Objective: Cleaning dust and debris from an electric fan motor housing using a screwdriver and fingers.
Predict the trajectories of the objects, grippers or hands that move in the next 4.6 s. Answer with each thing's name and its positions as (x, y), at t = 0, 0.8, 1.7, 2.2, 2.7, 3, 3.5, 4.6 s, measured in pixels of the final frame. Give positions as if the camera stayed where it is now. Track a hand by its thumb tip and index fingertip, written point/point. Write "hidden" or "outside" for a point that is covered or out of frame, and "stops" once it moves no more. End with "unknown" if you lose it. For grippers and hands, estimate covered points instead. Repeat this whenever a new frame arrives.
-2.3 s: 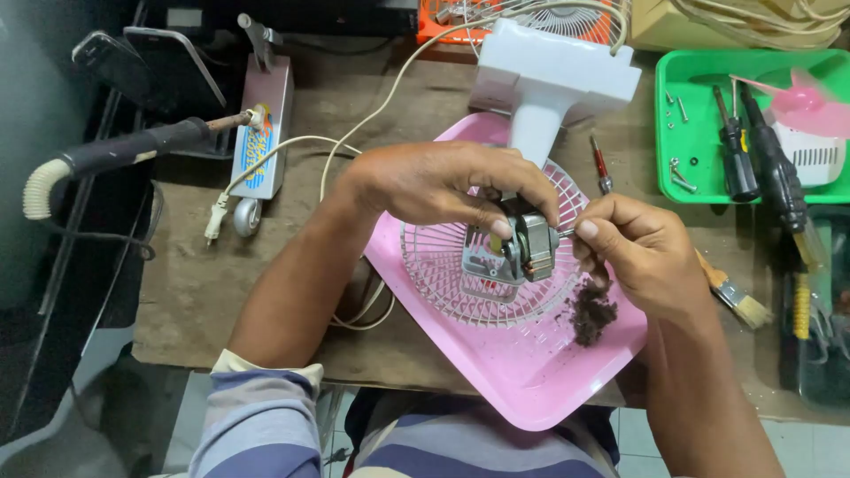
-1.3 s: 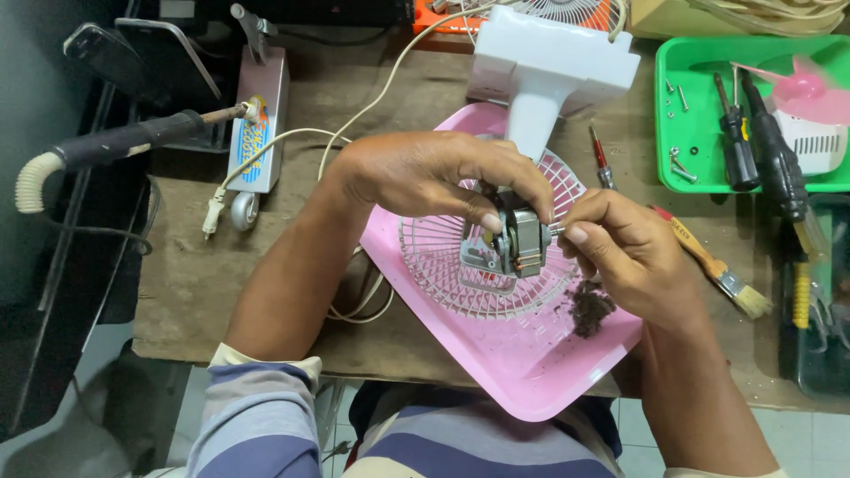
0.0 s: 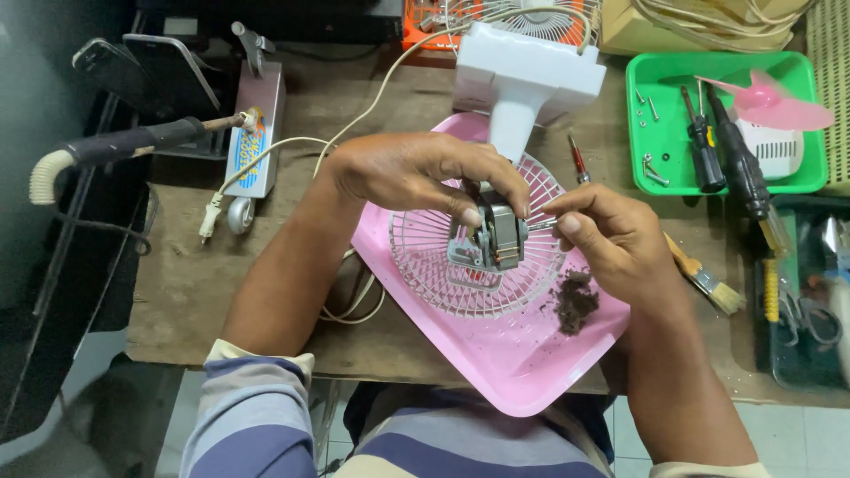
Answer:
left hand: (486, 226)/(527, 212) (476, 212)/(514, 203) (475, 214)/(512, 206) (476, 216)/(513, 207) (479, 216)/(516, 202) (482, 219)/(515, 202) (479, 226)/(511, 217) (475, 208)/(511, 206)
right hand: (567, 217)/(550, 213) (553, 208)/(556, 236) (550, 209)/(545, 233) (545, 219)/(540, 217) (549, 214)/(543, 209) (563, 199)/(558, 205) (558, 201)/(562, 214) (536, 244)/(506, 243)

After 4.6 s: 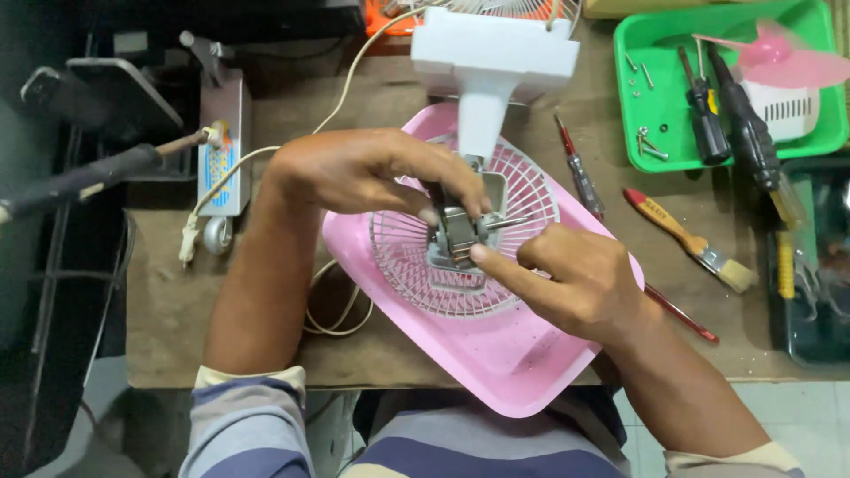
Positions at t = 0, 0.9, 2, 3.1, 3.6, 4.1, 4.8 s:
left hand: (439, 223)/(479, 215) (445, 208)/(474, 218) (441, 213)/(475, 217) (448, 218)/(484, 216) (445, 224)/(488, 209) (448, 218)/(491, 188) (444, 234)/(445, 213)
right hand: (517, 248)/(481, 253) (511, 228)/(512, 219) (514, 226)/(510, 222) (517, 231)/(511, 219) (511, 236)/(507, 212) (488, 253)/(494, 208) (485, 253)/(490, 209)

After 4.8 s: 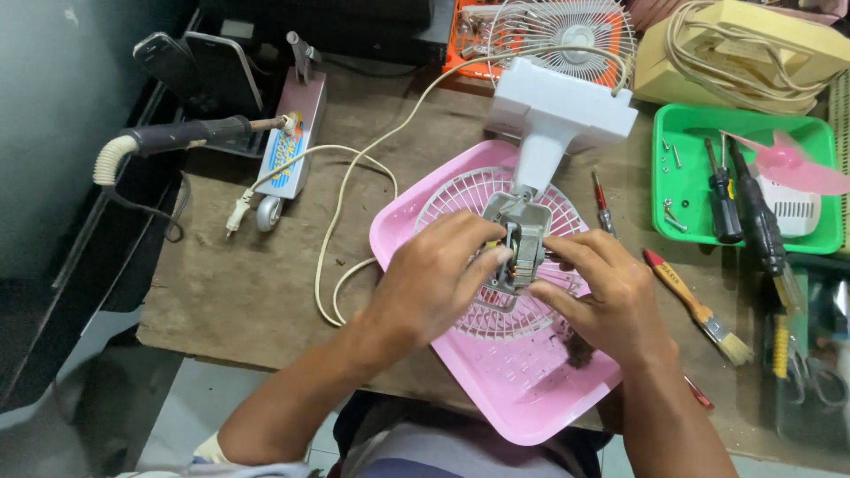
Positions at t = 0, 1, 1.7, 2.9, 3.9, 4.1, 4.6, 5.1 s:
long silver screw: (676, 155) hidden hidden (553, 249) (546, 249) (544, 249) hidden hidden
left hand: (507, 253)/(508, 235) (535, 277)/(505, 238) stops
right hand: (527, 281)/(543, 243) (698, 158)/(705, 174) (680, 183)/(691, 190) (560, 253)/(578, 255) (564, 257)/(572, 250) (557, 255)/(561, 251) (558, 254)/(547, 248) (695, 160)/(692, 159)

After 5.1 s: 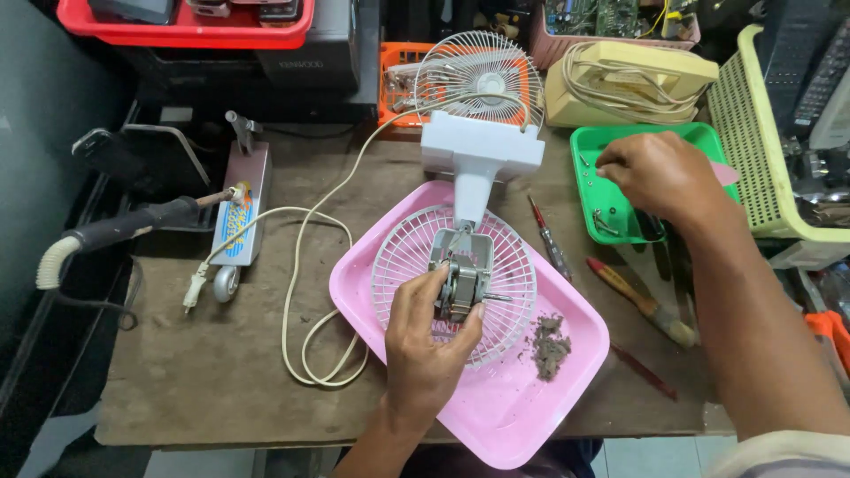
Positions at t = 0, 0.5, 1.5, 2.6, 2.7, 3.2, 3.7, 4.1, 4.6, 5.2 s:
left hand: (477, 305)/(444, 268) (478, 304)/(445, 265) (478, 308)/(439, 280) (479, 307)/(442, 270) (480, 306)/(445, 272) (480, 308)/(446, 267) (479, 311)/(440, 268) (478, 313)/(440, 268) (468, 313)/(449, 272) (438, 268)/(448, 269)
right hand: (604, 172)/(603, 171) (609, 181)/(612, 186) (441, 262)/(454, 274) (463, 258)/(450, 271) (461, 258)/(454, 270) (466, 261)/(449, 263) (458, 266)/(452, 267) (461, 282)/(450, 258) (466, 327)/(478, 263) (458, 329)/(472, 260)

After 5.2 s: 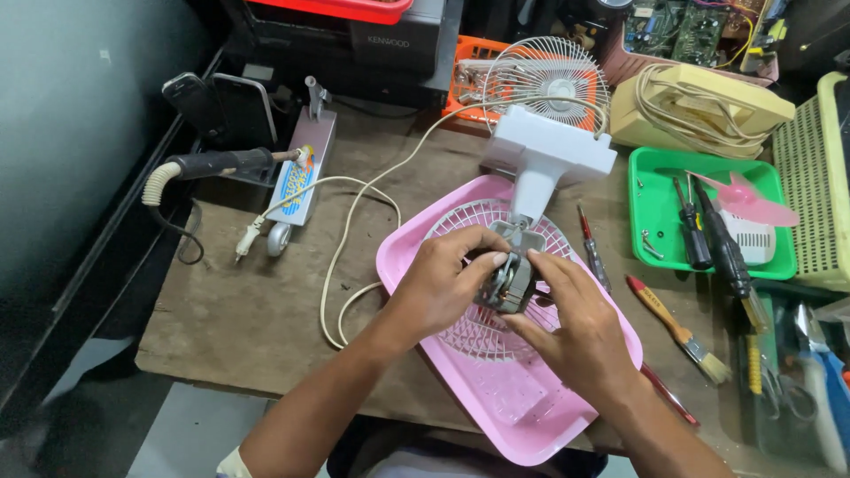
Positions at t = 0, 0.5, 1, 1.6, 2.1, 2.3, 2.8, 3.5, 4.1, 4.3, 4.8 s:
left hand: (499, 255)/(507, 258) (496, 255)/(508, 253) (497, 255)/(498, 259) (498, 254)/(498, 257) (497, 274)/(506, 252) (501, 280)/(509, 254) (509, 286)/(509, 253) (515, 322)/(515, 253) stops
right hand: (504, 319)/(532, 253) (504, 321)/(531, 253) (504, 321)/(532, 252) (505, 322)/(530, 252) (505, 319)/(533, 252) (506, 318)/(533, 253) (508, 318)/(532, 253) (522, 328)/(543, 251) (660, 196)/(650, 194) (656, 191)/(647, 196) (657, 196)/(658, 205)

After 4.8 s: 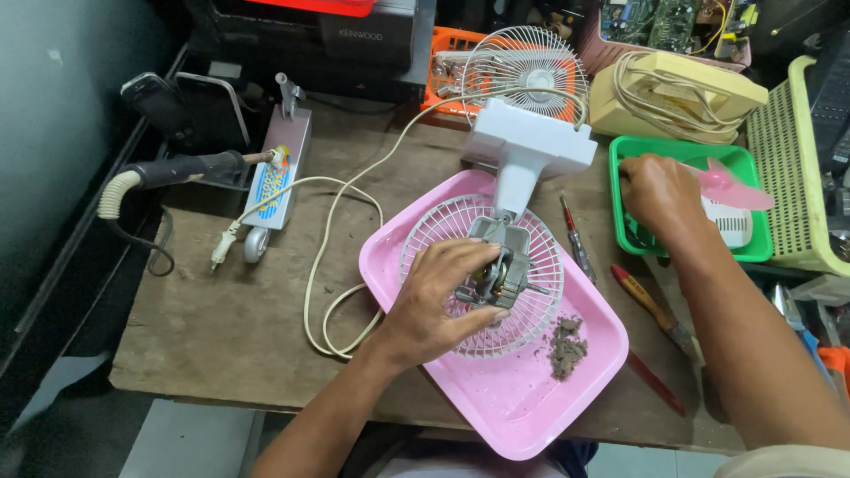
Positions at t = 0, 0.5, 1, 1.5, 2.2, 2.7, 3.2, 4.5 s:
black-handled screwdriver: (673, 213) (673, 213) (673, 213) (673, 213) (673, 213) (673, 213) (674, 207) (600, 297)
red toothbrush: (653, 381) (653, 381) (653, 381) (653, 381) (652, 355) (650, 341) (609, 282) (609, 282)
left hand: (501, 316)/(498, 248) (502, 317)/(497, 249) (498, 319)/(493, 252) (504, 316)/(489, 251) stops
right hand: (637, 186)/(638, 194) (633, 183)/(629, 185) (622, 233)/(621, 236) (663, 333)/(662, 329) (660, 378)/(655, 372) (664, 375)/(657, 362) (657, 240)/(687, 237) (613, 320)/(604, 292)

